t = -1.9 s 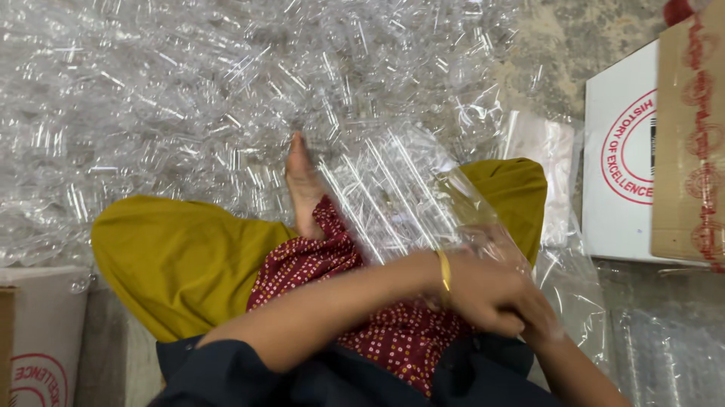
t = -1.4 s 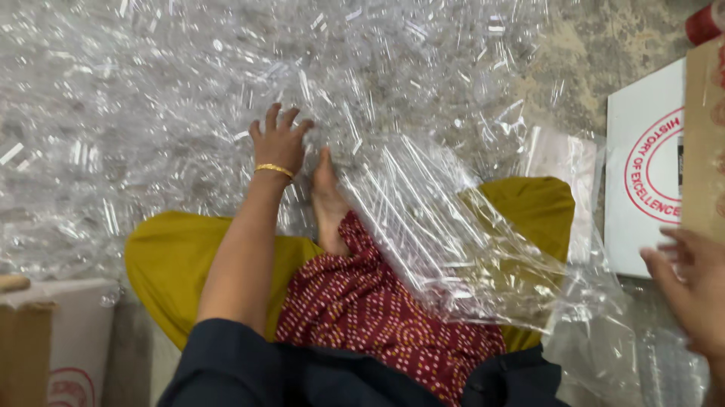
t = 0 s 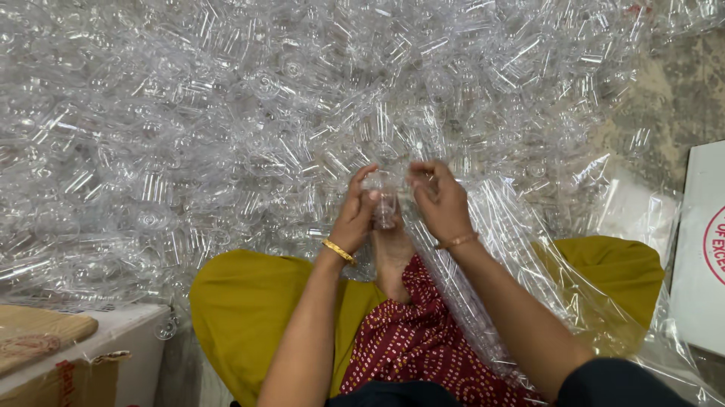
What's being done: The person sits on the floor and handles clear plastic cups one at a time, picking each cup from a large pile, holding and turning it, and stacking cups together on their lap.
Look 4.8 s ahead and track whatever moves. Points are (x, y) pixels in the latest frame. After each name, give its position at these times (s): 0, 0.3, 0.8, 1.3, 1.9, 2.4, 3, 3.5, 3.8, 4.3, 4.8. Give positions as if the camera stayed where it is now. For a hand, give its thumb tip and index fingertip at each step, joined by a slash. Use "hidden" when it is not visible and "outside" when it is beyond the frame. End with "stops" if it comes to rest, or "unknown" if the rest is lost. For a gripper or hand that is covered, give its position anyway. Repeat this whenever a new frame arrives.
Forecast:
stack of clear plastic cups: (383, 201) (381, 203) (371, 195) (356, 179) (386, 207) (385, 208) (392, 214) (393, 210) (364, 185) (340, 173) (346, 176)
clear plastic cup: hidden hidden (420, 126) (386, 192) hidden hidden hidden hidden hidden hidden hidden
clear plastic cup: hidden hidden hidden hidden hidden hidden hidden hidden (424, 141) (432, 153) (396, 187)
left hand: (376, 192)/(375, 166) (380, 197)/(369, 170) (364, 185)/(361, 166) (358, 178)/(348, 164) (378, 199)/(372, 176) (376, 200)/(373, 176) (378, 209)/(378, 185) (393, 218)/(387, 178) (360, 186)/(343, 149) (341, 170)/(320, 157) (343, 175)/(319, 164)
right hand: (411, 192)/(408, 180) (395, 209)/(391, 210) (407, 153)/(415, 132) (397, 215)/(399, 183) (402, 218)/(395, 217) (404, 217)/(395, 219) (405, 224)/(396, 226) (400, 218)/(396, 221) (423, 148)/(424, 140) (452, 150)/(452, 136) (412, 194)/(420, 182)

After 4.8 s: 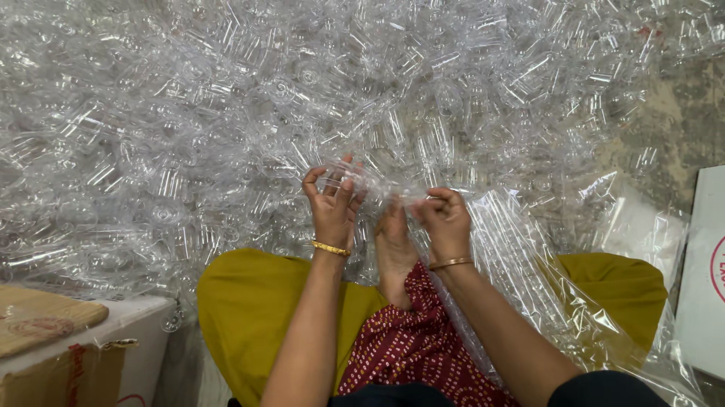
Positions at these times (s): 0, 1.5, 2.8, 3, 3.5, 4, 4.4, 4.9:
stack of clear plastic cups: (353, 181) (357, 216) (363, 234) (367, 231) (362, 234) (364, 229) (354, 226) (369, 216)
clear plastic cup: hidden hidden (411, 135) (379, 175) hidden hidden hidden hidden
left hand: (351, 181)/(328, 168) (344, 192)/(345, 158) (365, 198)/(368, 180) (370, 197)/(362, 170) (359, 201)/(370, 179) (361, 195)/(361, 165) (341, 195)/(348, 164) (363, 194)/(366, 169)
right hand: (418, 202)/(426, 191) (426, 168)/(433, 157) (399, 146)/(413, 117) (380, 166)/(389, 155) (400, 189)/(396, 169) (389, 141)/(382, 147) (368, 161)/(360, 150) (401, 133)/(399, 146)

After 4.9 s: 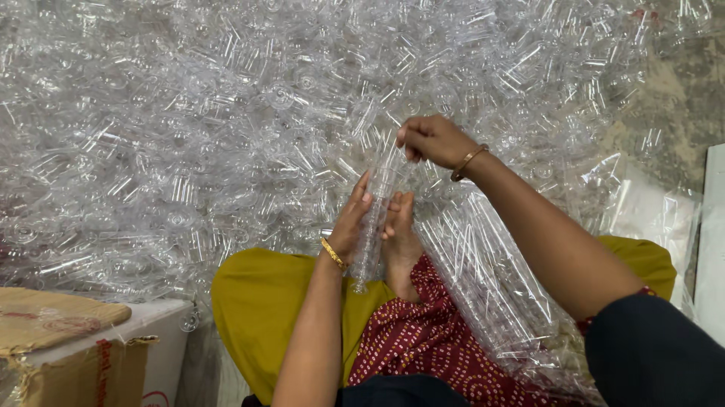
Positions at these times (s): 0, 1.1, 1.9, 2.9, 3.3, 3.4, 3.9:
stack of clear plastic cups: (375, 215) (392, 181) (404, 165) (481, 84) (393, 128) (401, 132) (401, 158)
left hand: (368, 193)/(370, 169) (334, 181)/(340, 166) (399, 200)/(388, 177) (403, 223)/(386, 183) (418, 230)/(388, 172) (410, 222)/(380, 171) (391, 232)/(390, 198)
right hand: (402, 132)/(400, 145) (382, 245)/(389, 231) (403, 220)/(418, 193) (428, 194)/(442, 155) (408, 204)/(414, 171) (405, 205)/(409, 177) (421, 191)/(420, 160)

